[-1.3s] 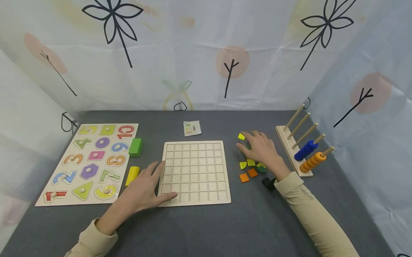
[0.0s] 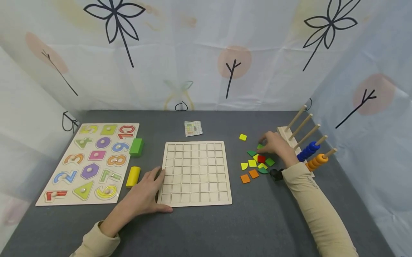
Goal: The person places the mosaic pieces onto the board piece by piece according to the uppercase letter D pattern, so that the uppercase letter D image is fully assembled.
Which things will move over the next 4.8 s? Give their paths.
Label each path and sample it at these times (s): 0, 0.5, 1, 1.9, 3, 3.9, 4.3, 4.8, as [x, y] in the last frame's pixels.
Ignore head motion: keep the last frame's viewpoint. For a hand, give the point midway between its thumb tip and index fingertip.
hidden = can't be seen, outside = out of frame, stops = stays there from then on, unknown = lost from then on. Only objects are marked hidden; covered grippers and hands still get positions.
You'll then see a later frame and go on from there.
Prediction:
green square tile: [260, 147] [259, 147] [243, 145] [200, 148] [181, 153] stops
right hand: [259, 148] [258, 149] [242, 145] [197, 150] [178, 155] [178, 156] [181, 154] [202, 152]

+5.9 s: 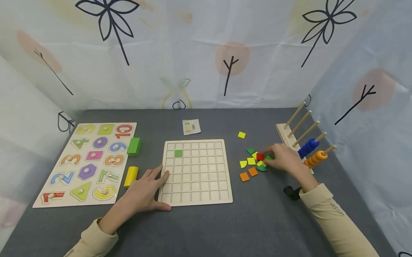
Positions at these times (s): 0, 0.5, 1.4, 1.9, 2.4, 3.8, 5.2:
green square tile: [268, 158] [269, 159] [269, 159] [264, 152] [250, 146] [197, 148] [187, 152]
right hand: [262, 159] [265, 161] [266, 161] [262, 154] [247, 148] [195, 149] [184, 156]

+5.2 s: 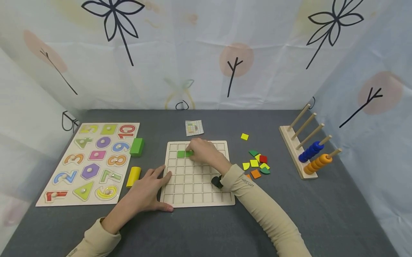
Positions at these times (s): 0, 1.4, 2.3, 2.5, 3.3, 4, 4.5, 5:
yellow square tile: [245, 136] hidden [245, 136] [245, 136] [243, 137] [226, 138] [208, 143] [197, 152]
right hand: [187, 157] [226, 135] [241, 136] [241, 137] [242, 137] [224, 138] [205, 144] [194, 153]

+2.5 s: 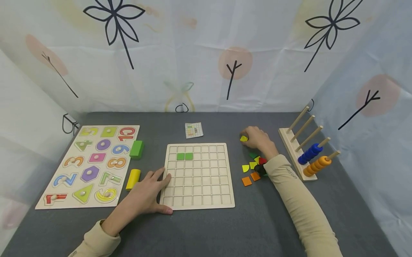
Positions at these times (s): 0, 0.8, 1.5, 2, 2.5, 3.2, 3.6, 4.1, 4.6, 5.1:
yellow square tile: [244, 138] [243, 139] [225, 140] [207, 145] [197, 154] stops
right hand: [241, 139] [241, 139] [224, 140] [204, 146] [194, 155] [195, 157] [195, 156] [195, 158] [198, 154] [215, 151]

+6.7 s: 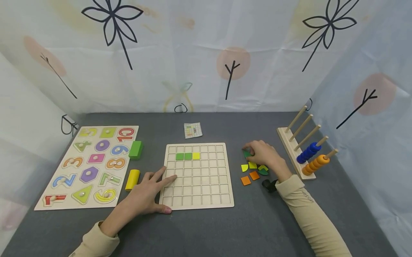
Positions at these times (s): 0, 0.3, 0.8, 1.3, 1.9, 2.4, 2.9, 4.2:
dark green quarter-circle tile: [247, 153] [245, 154] [243, 154] [234, 153] [211, 160] [205, 162] stops
right hand: [244, 155] [244, 156] [241, 156] [231, 156] [207, 160] [202, 164] [201, 168] [225, 162]

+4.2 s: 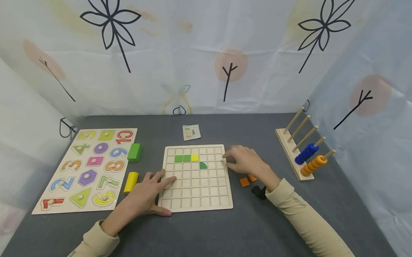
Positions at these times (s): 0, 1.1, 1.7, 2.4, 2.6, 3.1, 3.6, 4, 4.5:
red square tile: hidden [260, 161] [260, 161] [252, 160] [249, 161] [239, 162] [224, 165] [209, 172] [204, 173]
right hand: [224, 163] [260, 164] [256, 163] [249, 164] [246, 164] [235, 165] [220, 169] [206, 175] [201, 177]

